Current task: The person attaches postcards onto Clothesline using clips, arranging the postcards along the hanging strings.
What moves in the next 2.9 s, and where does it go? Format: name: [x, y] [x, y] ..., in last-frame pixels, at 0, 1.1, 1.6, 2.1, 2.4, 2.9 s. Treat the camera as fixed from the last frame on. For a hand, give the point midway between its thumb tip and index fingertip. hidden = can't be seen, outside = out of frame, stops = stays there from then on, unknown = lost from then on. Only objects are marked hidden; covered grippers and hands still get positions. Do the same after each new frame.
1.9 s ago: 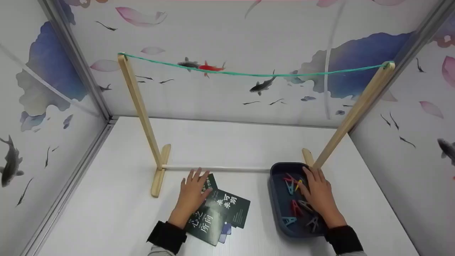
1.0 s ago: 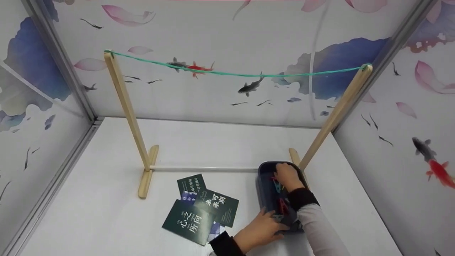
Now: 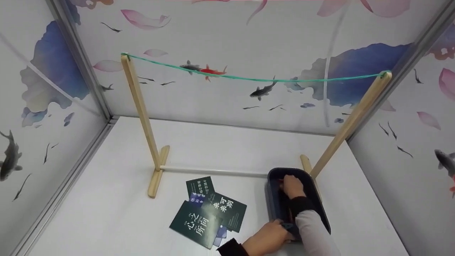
light blue clothespin: hidden [236, 159] [217, 163] [217, 167] [217, 169] hidden
left hand: [294, 240] [241, 213] [211, 211] [212, 204] [211, 201] unknown
right hand: [288, 184] [238, 156] [218, 161] [215, 166] [212, 169] unknown

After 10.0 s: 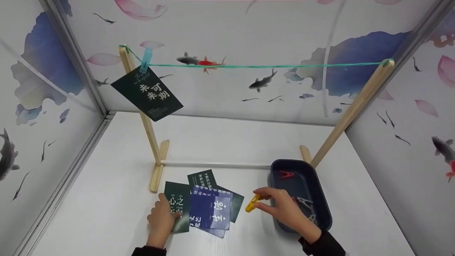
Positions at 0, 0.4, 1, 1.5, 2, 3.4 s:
green postcard reading 心之所向: [176, 206] [185, 187] [192, 147] [186, 121] [180, 103] hidden
yellow clothespin: [252, 203] [246, 200] [227, 171] [204, 123] [185, 67] hidden
left hand: [176, 206] [182, 187] [189, 150] [183, 124] [177, 106] unknown
right hand: [256, 199] [250, 196] [230, 167] [210, 122] [195, 61] unknown

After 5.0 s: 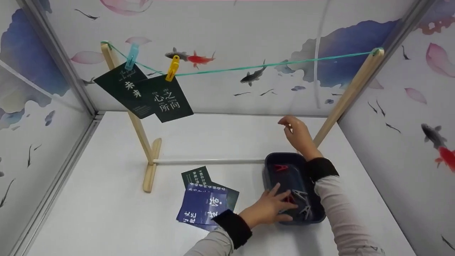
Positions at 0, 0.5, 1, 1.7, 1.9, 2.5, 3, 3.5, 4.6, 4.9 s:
blue postcard reading 生活: [203, 207] [203, 207] [203, 207] [203, 207] [203, 207] [203, 207] [203, 207] [208, 209] [212, 180] [213, 180]
gray clothespin: [301, 196] [301, 196] [301, 196] [294, 193] [289, 187] [271, 164] [250, 150] [239, 146] [238, 140] [240, 140]
left hand: [295, 211] [295, 223] [295, 223] [296, 222] [295, 223] [296, 220] [247, 209] [219, 201] [212, 167] [217, 175]
right hand: [284, 126] [297, 151] [302, 191] [300, 198] [293, 193] [277, 168] [255, 150] [244, 144] [241, 140] [240, 140]

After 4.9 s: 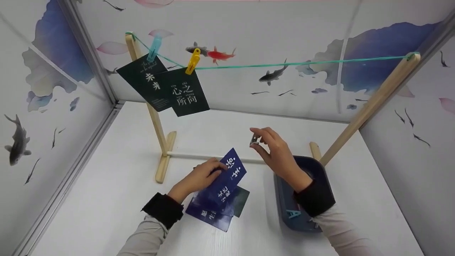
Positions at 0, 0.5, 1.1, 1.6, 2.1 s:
blue postcard reading 生活: [224, 178] [235, 171] [220, 125] [217, 105] hidden
gray clothespin: [255, 139] [252, 132] [241, 102] [229, 74] hidden
left hand: [228, 172] [231, 157] [217, 119] [212, 93] unknown
right hand: [254, 139] [250, 131] [241, 104] [234, 68] unknown

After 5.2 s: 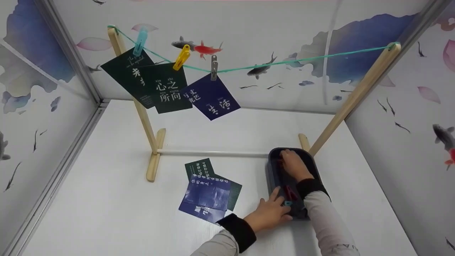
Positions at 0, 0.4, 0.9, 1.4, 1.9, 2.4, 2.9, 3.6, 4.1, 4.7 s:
blue postcard with lines of small text: [209, 193] [209, 193] [209, 193] [209, 193] [209, 193] [211, 193] [209, 189] [217, 158] [232, 130] [240, 99]
red clothespin: [280, 161] [280, 168] [280, 171] [279, 175] [271, 159] [251, 160] [249, 159] [253, 148] [260, 113] [260, 61]
left hand: [293, 214] [293, 214] [293, 214] [293, 212] [248, 180] [206, 183] [200, 181] [214, 149] [228, 122] [234, 90]
right hand: [285, 158] [284, 164] [286, 169] [281, 177] [270, 157] [252, 155] [252, 160] [251, 144] [266, 110] [268, 52]

